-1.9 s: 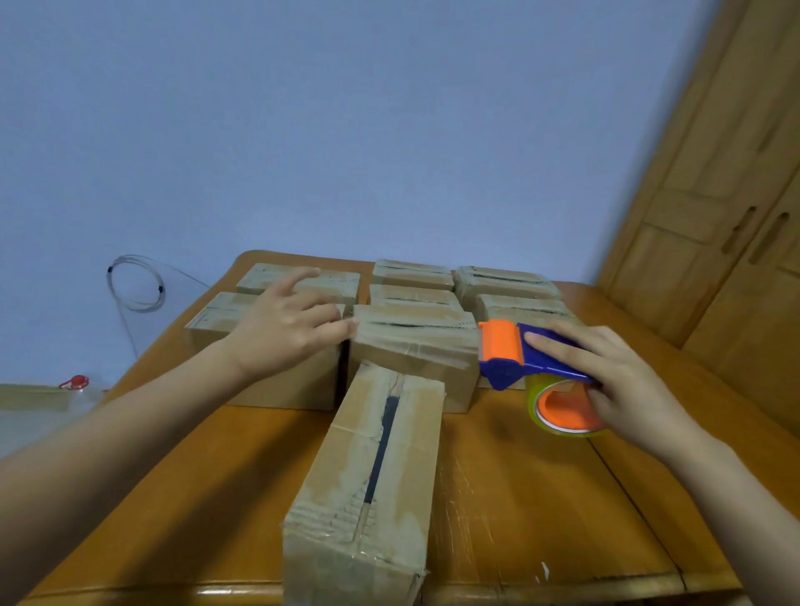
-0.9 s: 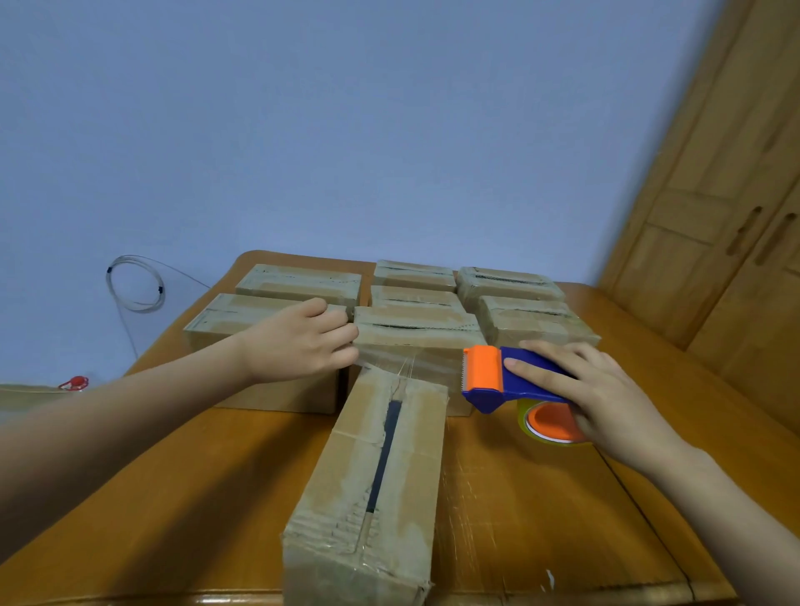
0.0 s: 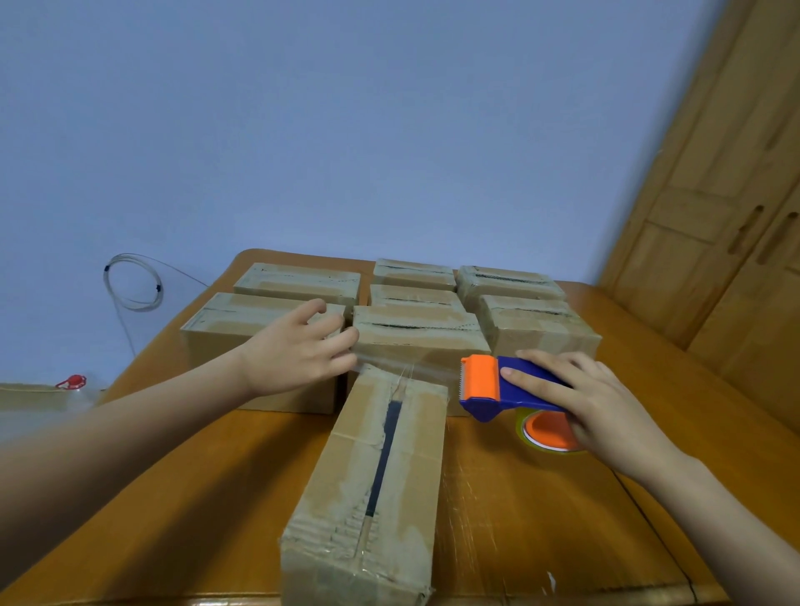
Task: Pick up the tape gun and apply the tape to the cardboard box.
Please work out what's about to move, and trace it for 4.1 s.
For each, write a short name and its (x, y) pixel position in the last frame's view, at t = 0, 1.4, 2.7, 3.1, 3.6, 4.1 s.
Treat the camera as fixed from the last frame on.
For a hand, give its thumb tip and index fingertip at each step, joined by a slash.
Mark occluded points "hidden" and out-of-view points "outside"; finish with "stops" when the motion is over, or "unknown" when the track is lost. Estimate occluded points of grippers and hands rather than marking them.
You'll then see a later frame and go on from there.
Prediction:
blue and orange tape gun with yellow roll: (522, 397) (502, 422) (490, 446) (431, 480) (421, 482) (424, 496)
cardboard box with dark top seam: (369, 487) (369, 487) (354, 504) (293, 469) (279, 454) (275, 458)
left hand: (328, 341)/(339, 345) (333, 371)/(342, 371) (454, 467)/(414, 399) (337, 448)/(364, 393) (373, 422)/(397, 370) (370, 419)/(390, 367)
right hand: (539, 421)/(506, 359) (531, 431)/(492, 375) (524, 472)/(491, 398) (434, 537)/(441, 435) (418, 513)/(445, 446) (417, 537)/(442, 454)

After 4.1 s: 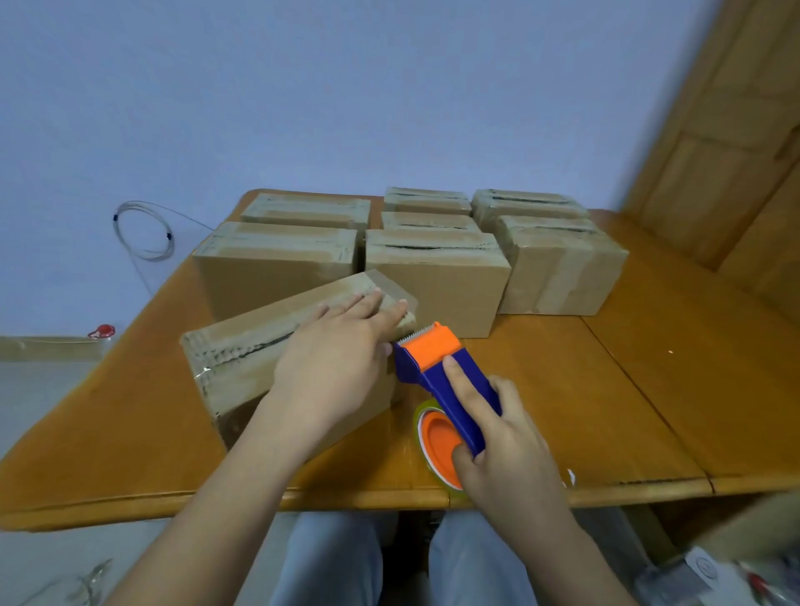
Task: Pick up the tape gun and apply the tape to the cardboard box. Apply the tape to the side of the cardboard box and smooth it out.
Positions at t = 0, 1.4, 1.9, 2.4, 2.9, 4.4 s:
blue and orange tape gun with yellow roll: (446, 397) (469, 392) (493, 410) (535, 400) (505, 379) (514, 385)
cardboard box with dark top seam: (298, 372) (303, 383) (302, 385) (288, 383) (276, 373) (265, 365)
left hand: (389, 329)/(406, 278) (401, 319)/(414, 287) (392, 318)/(413, 285) (360, 336)/(400, 299) (386, 356)/(385, 308) (387, 366)/(373, 287)
right hand: (440, 437)/(464, 353) (471, 382)/(430, 322) (497, 394)/(450, 341) (546, 408)/(528, 375) (524, 355)/(492, 318) (415, 326)/(410, 281)

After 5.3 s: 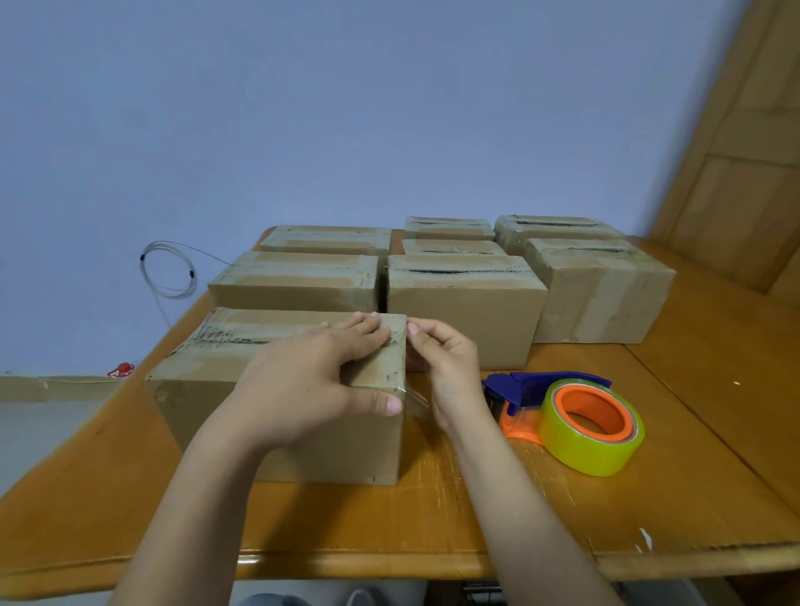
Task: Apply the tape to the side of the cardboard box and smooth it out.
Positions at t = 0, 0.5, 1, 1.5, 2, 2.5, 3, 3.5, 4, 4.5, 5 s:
cardboard box with dark top seam: (284, 397) (281, 402) (279, 405) (279, 409) (276, 409) (275, 409) (274, 407) (272, 406) (270, 405) (311, 412) (326, 403)
left hand: (411, 394)/(405, 305) (408, 395)/(405, 310) (407, 394)/(402, 311) (408, 394)/(402, 312) (408, 395)/(401, 311) (409, 398)/(403, 310) (408, 403)/(401, 315) (403, 405)/(398, 306) (400, 399)/(398, 311) (357, 366)/(397, 328) (363, 381)/(360, 324)
right hand: (409, 329)/(398, 325) (414, 360)/(403, 317) (433, 382)/(405, 340) (414, 409)/(403, 377) (400, 405)/(402, 390) (403, 399)/(406, 397) (391, 393)/(396, 276) (401, 408)/(384, 315) (395, 371)/(384, 323) (415, 398)/(413, 363) (435, 410)/(422, 374)

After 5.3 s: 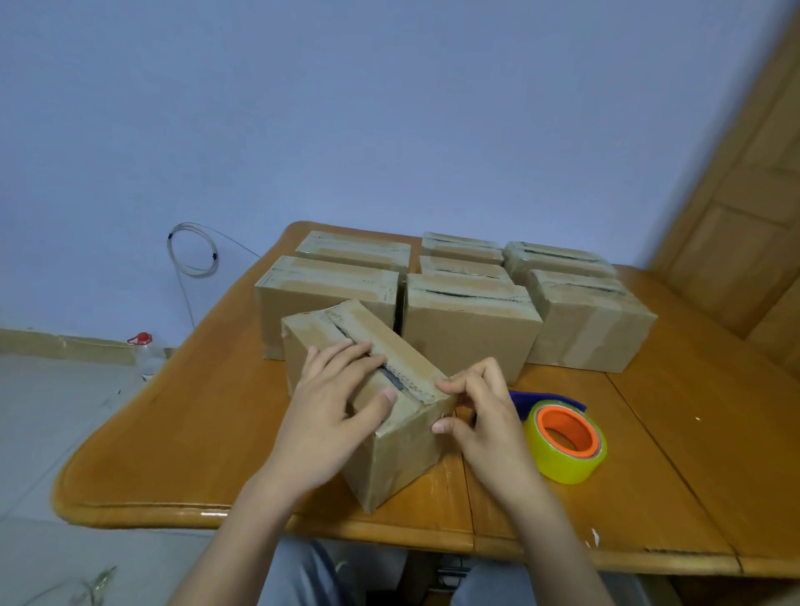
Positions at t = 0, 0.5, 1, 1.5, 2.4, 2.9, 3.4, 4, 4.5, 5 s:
blue and orange tape gun with yellow roll: (554, 434) (554, 434) (554, 434) (538, 430) (558, 317) (538, 285) (544, 285) (547, 284) (550, 277) (551, 275)
cardboard box with dark top seam: (369, 400) (382, 400) (403, 414) (397, 415) (440, 431) stops
left hand: (393, 390)/(391, 349) (390, 388)/(397, 355) (399, 394)/(417, 362) (436, 364)/(439, 324) (479, 334)/(468, 289) (497, 274)/(481, 233) (480, 265)/(471, 255) (493, 264)/(488, 264) (481, 259)/(483, 257) (467, 249)/(475, 252)
right hand: (435, 421)/(438, 391) (428, 444)/(434, 399) (433, 401)/(411, 368) (566, 416)/(529, 372) (579, 302)/(544, 283) (552, 282)/(530, 263) (558, 281)/(535, 260) (560, 271)/(531, 241) (566, 264)/(538, 213) (576, 268)/(537, 219)

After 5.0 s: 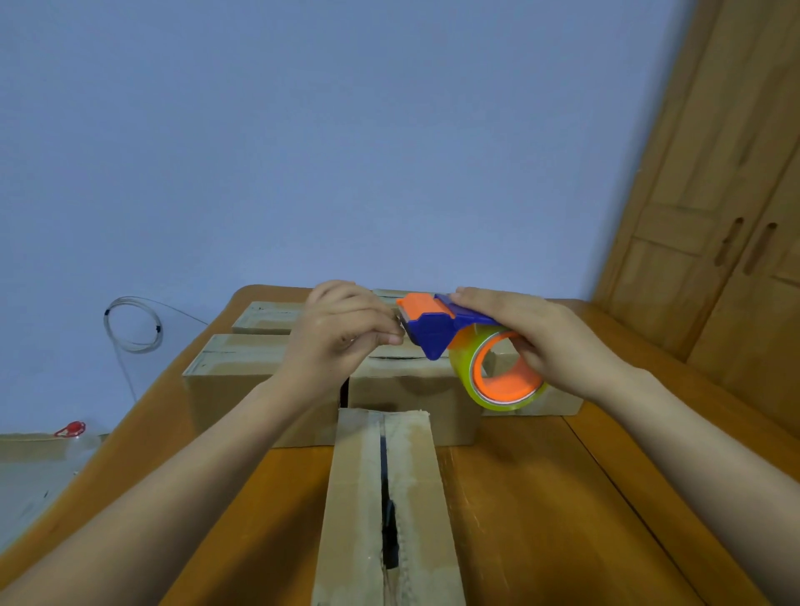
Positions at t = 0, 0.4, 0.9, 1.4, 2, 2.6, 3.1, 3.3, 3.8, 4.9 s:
blue and orange tape gun with yellow roll: (476, 345) (508, 369) (508, 396) (501, 400) (494, 421) (483, 441) (480, 447) (477, 454) (452, 476) (441, 503)
cardboard box with dark top seam: (388, 515) (388, 515) (388, 515) (388, 515) (388, 515) (388, 515) (388, 515) (388, 515) (305, 534) (284, 514)
left hand: (392, 326)/(398, 329) (342, 347)/(350, 355) (326, 398)/(330, 392) (324, 399)/(328, 397) (320, 417)/(327, 412) (334, 453)/(344, 422) (315, 416)/(331, 394) (395, 394)/(373, 375) (382, 492)/(374, 429) (356, 458)/(385, 402)
right hand: (503, 332)/(457, 290) (527, 360)/(487, 324) (540, 403)/(491, 360) (528, 411)/(484, 366) (523, 445)/(480, 387) (511, 456)/(474, 402) (511, 459)/(476, 404) (506, 466)/(476, 409) (483, 496)/(460, 429) (483, 553)/(436, 457)

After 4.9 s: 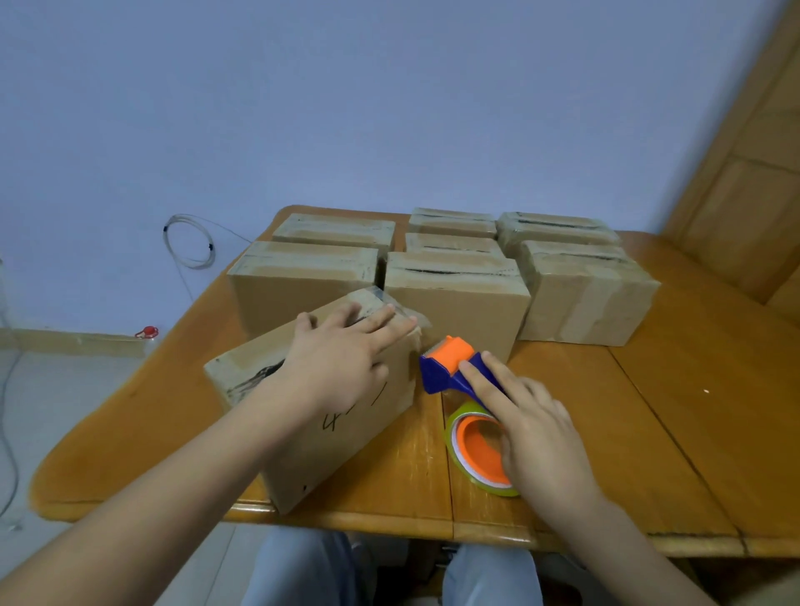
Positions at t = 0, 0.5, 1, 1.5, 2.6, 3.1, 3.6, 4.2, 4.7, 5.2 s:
blue and orange tape gun with yellow roll: (469, 407) (461, 400) (472, 381) (500, 405) (527, 396) stops
cardboard box with dark top seam: (319, 400) (317, 395) (318, 394) (320, 394) (288, 373) (281, 377) stops
left hand: (387, 357)/(418, 307) (390, 356)/(419, 308) (388, 354)/(420, 308) (389, 354)/(420, 308) (395, 382)/(386, 319) (368, 345)/(382, 308) (350, 338)/(372, 294) stops
right hand: (506, 456)/(467, 364) (489, 402)/(448, 331) (499, 380)/(443, 327) (524, 393)/(463, 347) (479, 350)/(437, 323) (409, 383)/(382, 325) (388, 424)/(380, 341) (394, 328)/(397, 297) (389, 334)/(386, 327) (391, 374)/(382, 321)

